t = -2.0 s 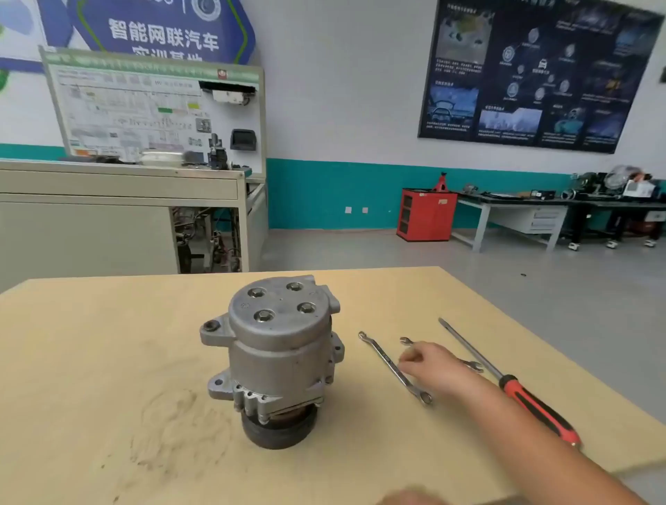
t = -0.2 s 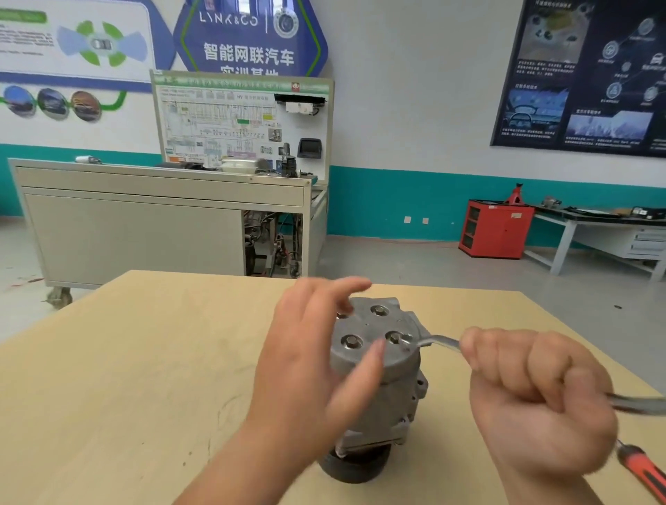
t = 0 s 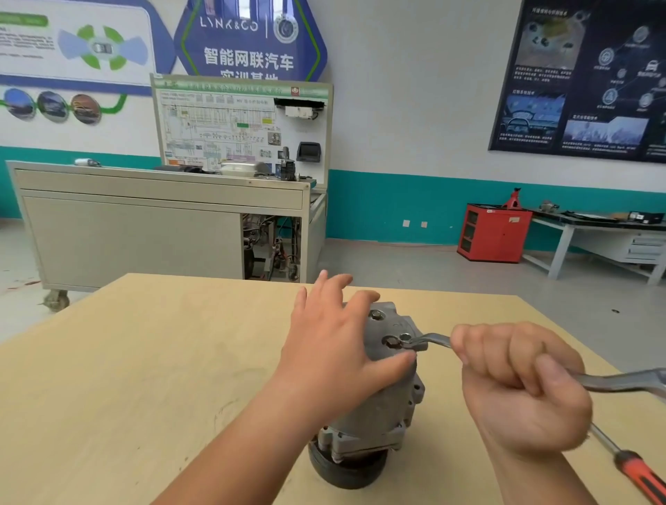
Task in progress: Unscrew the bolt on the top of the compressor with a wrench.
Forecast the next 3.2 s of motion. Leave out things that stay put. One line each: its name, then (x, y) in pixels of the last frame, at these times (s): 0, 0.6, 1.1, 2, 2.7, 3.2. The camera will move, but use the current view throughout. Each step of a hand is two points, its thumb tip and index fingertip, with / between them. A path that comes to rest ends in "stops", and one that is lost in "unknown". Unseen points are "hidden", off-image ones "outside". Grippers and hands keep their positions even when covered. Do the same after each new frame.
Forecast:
long silver offset ring wrench: (536, 367) (510, 367) (485, 383) (501, 366) (428, 308) (392, 285)
left hand: (419, 345)/(382, 280) (412, 365)/(402, 316) (403, 367)/(404, 315) (400, 380)/(388, 299) (395, 365)/(383, 295) (385, 345)/(389, 345)
right hand: (524, 333)/(524, 369) (511, 345)/(523, 372) (506, 375)/(529, 403) (507, 356)/(523, 367) (422, 269)/(425, 280) (374, 239)/(383, 256)

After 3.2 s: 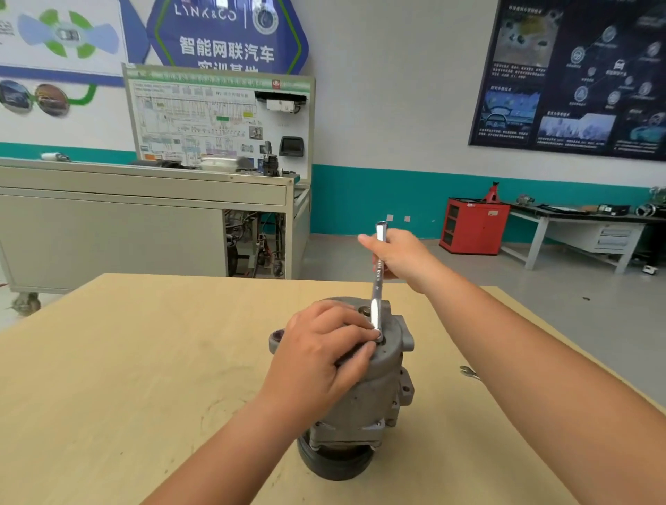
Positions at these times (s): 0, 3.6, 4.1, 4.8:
long silver offset ring wrench: (378, 279) (497, 352) (286, 303) (360, 281)
left hand: (371, 338)/(375, 337) (377, 381)/(337, 282) (369, 369)/(346, 328) (380, 379)/(341, 279)
right hand: (359, 233)/(369, 250) (529, 317)/(510, 368) (251, 281)/(262, 294) (332, 261)/(337, 266)

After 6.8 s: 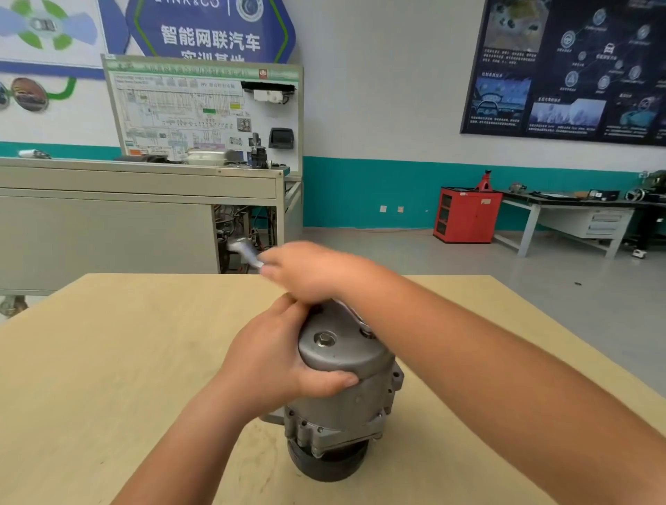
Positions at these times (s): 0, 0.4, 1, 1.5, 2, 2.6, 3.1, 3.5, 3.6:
long silver offset ring wrench: (302, 283) (500, 363) (261, 320) (433, 289) (270, 298) (485, 399) (477, 393) (450, 415) (447, 416)
left hand: (363, 383)/(338, 309) (361, 392)/(330, 282) (239, 332)/(224, 310) (355, 387)/(327, 276) (356, 369)/(325, 307) (352, 385)/(328, 285) (548, 482)/(550, 427) (492, 480)/(489, 457) (507, 492)/(504, 476)
right hand: (258, 263)/(261, 276) (539, 314)/(505, 365) (237, 315)/(219, 312) (446, 257)/(439, 258) (240, 294)/(235, 299) (465, 421)/(423, 386) (454, 391)/(439, 352) (456, 424)/(424, 378) (457, 427)/(421, 382)

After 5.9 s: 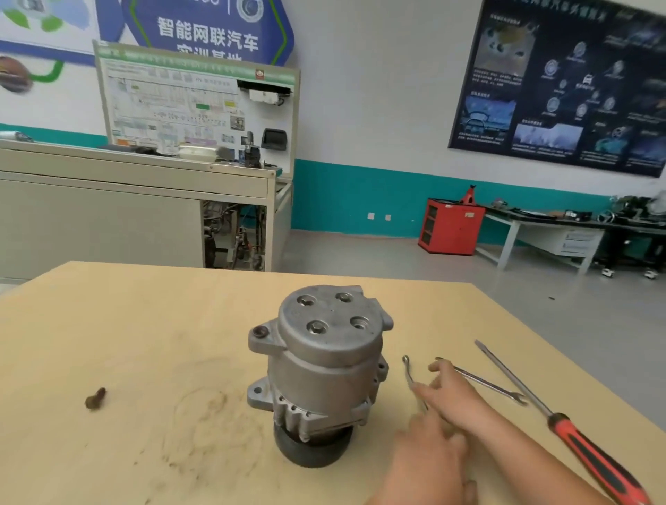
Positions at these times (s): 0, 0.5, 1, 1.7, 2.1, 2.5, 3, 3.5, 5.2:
long silver offset ring wrench: hidden hidden hidden (439, 370) (455, 346) (462, 362) (424, 379) hidden (432, 310)
hex flange bolt: (316, 327) (316, 327) (328, 328) (346, 330) (354, 316) (359, 314) (360, 318) hidden (355, 333)

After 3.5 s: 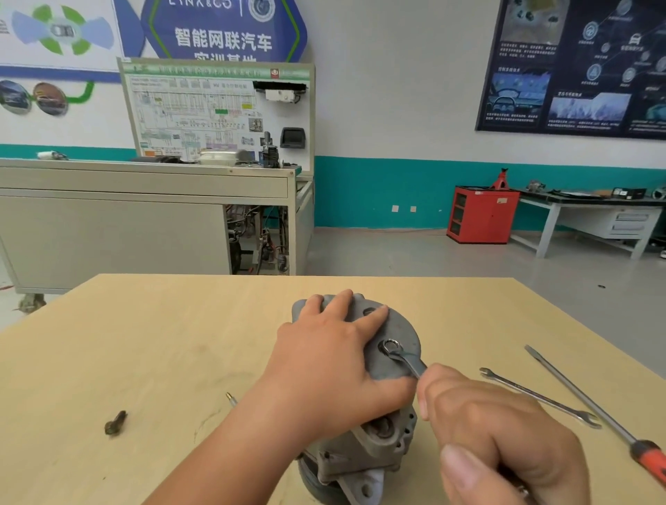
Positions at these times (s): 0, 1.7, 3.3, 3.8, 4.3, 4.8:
long silver offset ring wrench: hidden (482, 324) (535, 386) (284, 310) (479, 312) (278, 323)
hex flange bolt: hidden (388, 350) (385, 351) (390, 344) (394, 339) (394, 339)

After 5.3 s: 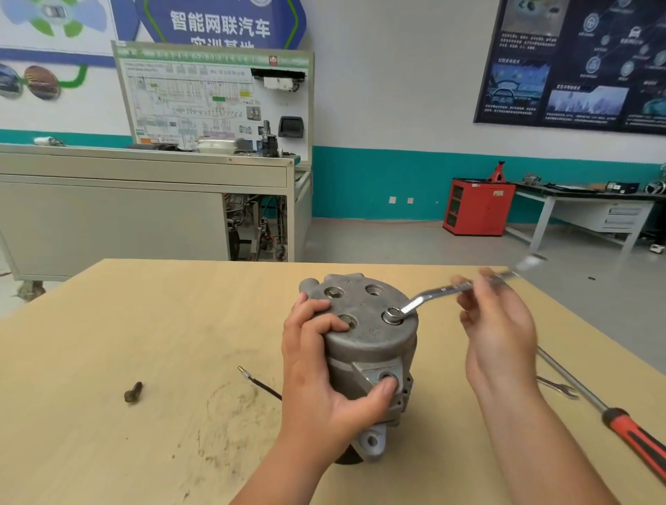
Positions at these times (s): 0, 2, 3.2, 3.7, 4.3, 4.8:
long silver offset ring wrench: (466, 285) (503, 309) (525, 325) (340, 266) (515, 369) (308, 276)
right hand: (471, 274)/(463, 271) (612, 278)/(572, 296) (582, 288)/(576, 338) (300, 233)/(305, 239) (547, 302)/(534, 344) (250, 250)/(268, 262)

